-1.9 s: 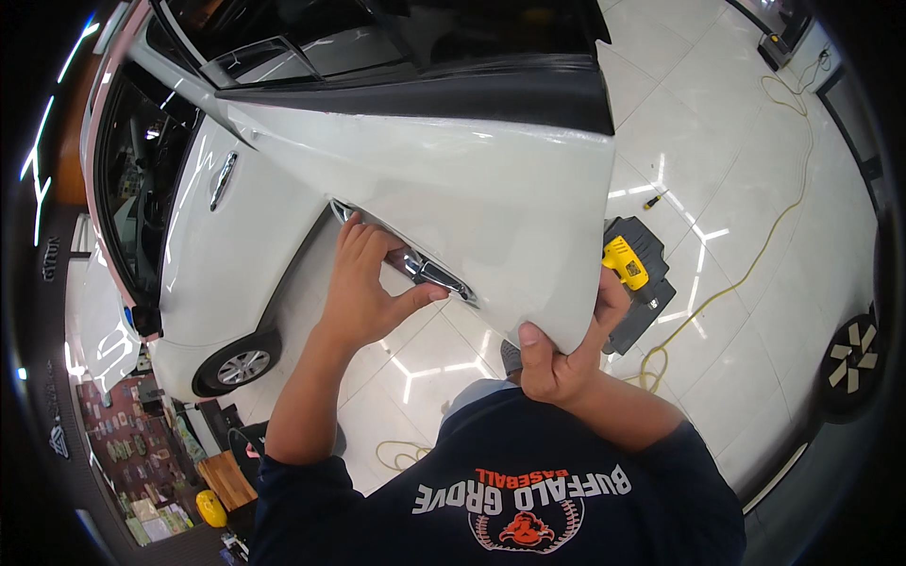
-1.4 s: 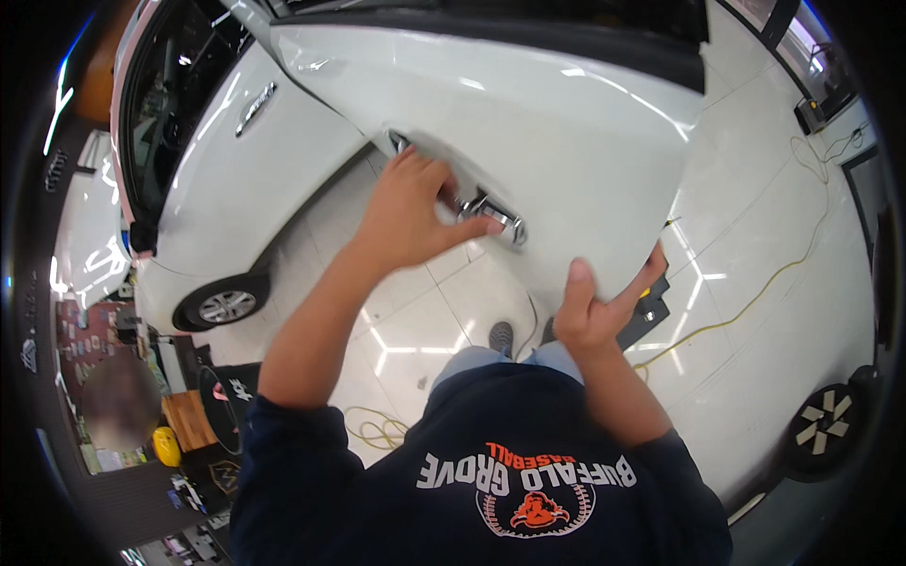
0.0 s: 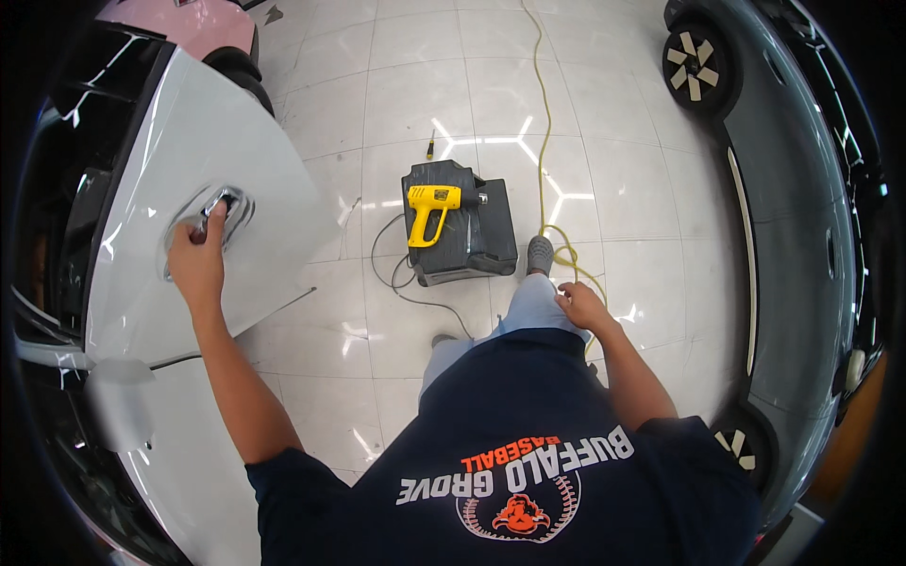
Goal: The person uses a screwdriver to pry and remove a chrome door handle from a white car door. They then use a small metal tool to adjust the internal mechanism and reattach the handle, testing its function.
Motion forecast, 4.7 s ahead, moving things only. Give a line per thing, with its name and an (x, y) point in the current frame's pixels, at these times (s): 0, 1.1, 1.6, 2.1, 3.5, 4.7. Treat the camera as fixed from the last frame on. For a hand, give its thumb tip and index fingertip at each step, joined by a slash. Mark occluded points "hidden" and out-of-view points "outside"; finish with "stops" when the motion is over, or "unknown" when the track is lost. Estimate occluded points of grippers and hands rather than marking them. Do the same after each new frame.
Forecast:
white rear car door: (191, 212) (215, 156) (215, 156) (252, 135) (182, 136) (202, 196)
chrome door handle: (207, 222) hidden hidden hidden (175, 113) (175, 113)
left hand: (223, 206)/(203, 241) (177, 350)/(181, 342) (408, 351)/(406, 358) (272, 125)/(234, 142) (246, 91)/(232, 110) (475, 188)/(477, 192)
right hand: (557, 298)/(561, 289) (536, 68)/(533, 68) (525, 47)/(523, 48) (402, 12)/(400, 17) (246, 48)/(244, 63) (236, 72)/(242, 74)

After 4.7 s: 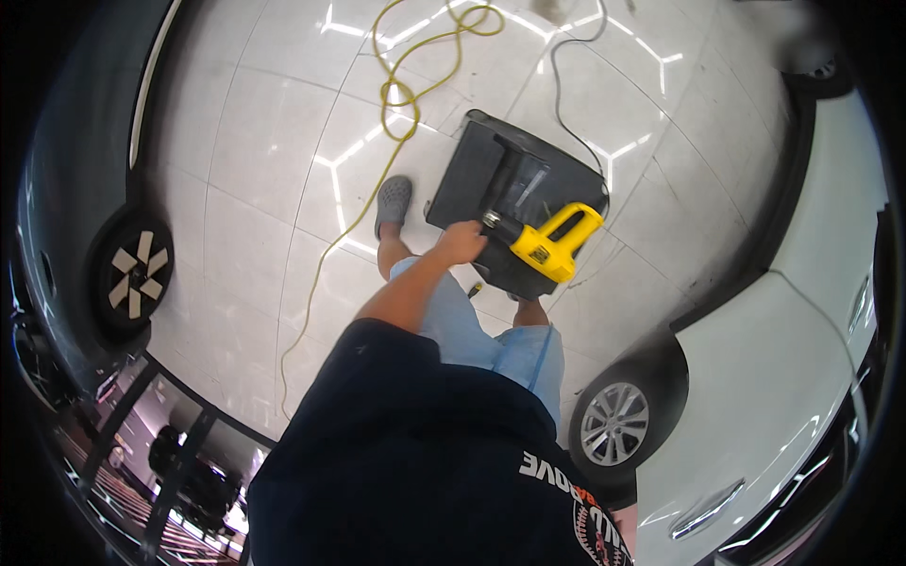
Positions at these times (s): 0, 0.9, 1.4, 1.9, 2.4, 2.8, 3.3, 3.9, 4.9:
left hand: (484, 240)/(479, 233) (343, 271)/(337, 271) (440, 212)/(436, 212) (458, 190)/(458, 188) (464, 186)/(463, 185) (466, 185)/(465, 186) (463, 186)/(462, 188) (465, 198)/(464, 201) (336, 247)/(341, 243)
right hand: (621, 498)/(614, 491) (492, 374)/(499, 375) (511, 309)/(509, 309) (477, 263)/(482, 254) (485, 252)/(483, 249) (479, 260)/(475, 258) (473, 262)/(468, 254) (485, 305)/(481, 306) (441, 321)/(456, 304)

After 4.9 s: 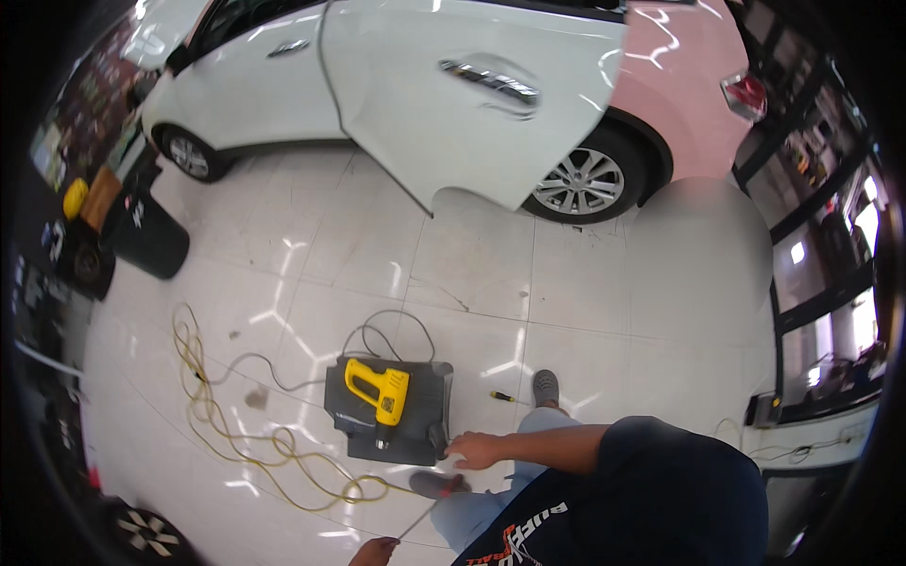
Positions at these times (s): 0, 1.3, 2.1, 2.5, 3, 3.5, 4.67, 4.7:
white rear car door: (460, 106) (369, 82) (355, 82) (355, 84) (355, 83) (358, 87) (404, 103) (409, 102)
long red and black screwdriver: (408, 529) (658, 288) (663, 261) (678, 255) (672, 255) (677, 219) (670, 186) (674, 189)
left hand: (399, 545)/(405, 540) (500, 132)/(486, 109) (484, 136)/(473, 116) (484, 135)/(472, 116) (482, 131)/(473, 118) (487, 141)/(476, 123) (497, 157)/(474, 99) (500, 157)/(475, 96)
right hand: (456, 467)/(447, 454) (696, 323)/(700, 296) (682, 297)/(690, 262) (695, 285)/(700, 255) (688, 291)/(694, 251) (684, 259)/(690, 223) (698, 207)/(691, 198) (700, 209)/(693, 200)

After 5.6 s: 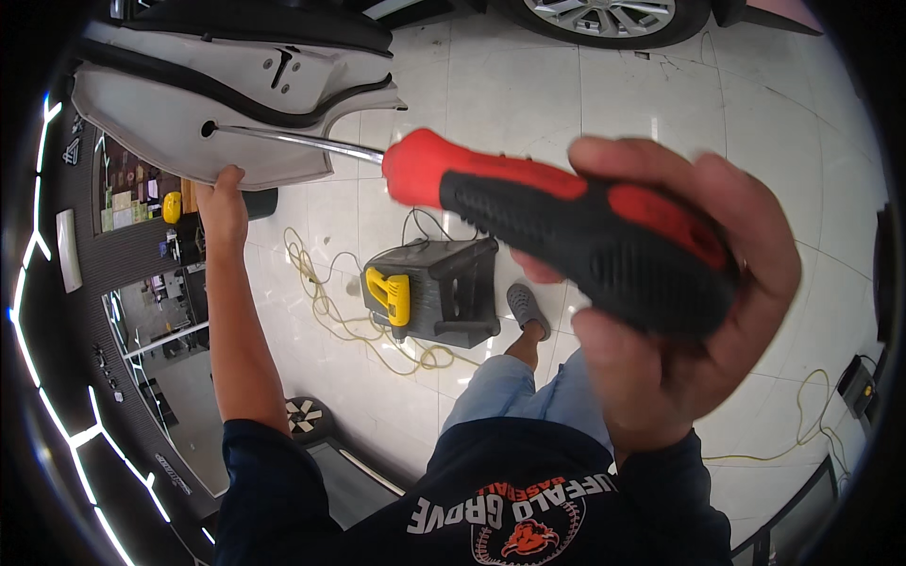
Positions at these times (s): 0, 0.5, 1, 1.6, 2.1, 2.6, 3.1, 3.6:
white rear car door: (234, 106) (230, 103) (230, 103) (226, 106) (224, 106) (226, 105) (226, 105) (213, 107)
long red and black screwdriver: (467, 191) (432, 346) (491, 361) (481, 301) (472, 311) (418, 266) (459, 223) (448, 230)
right hand: (565, 336)/(691, 145) (567, 495)/(573, 367) (525, 457)/(656, 418) (565, 402)/(636, 332) (570, 413)/(653, 356) (464, 379)/(530, 285) (497, 270)/(554, 164) (463, 227)/(480, 106)

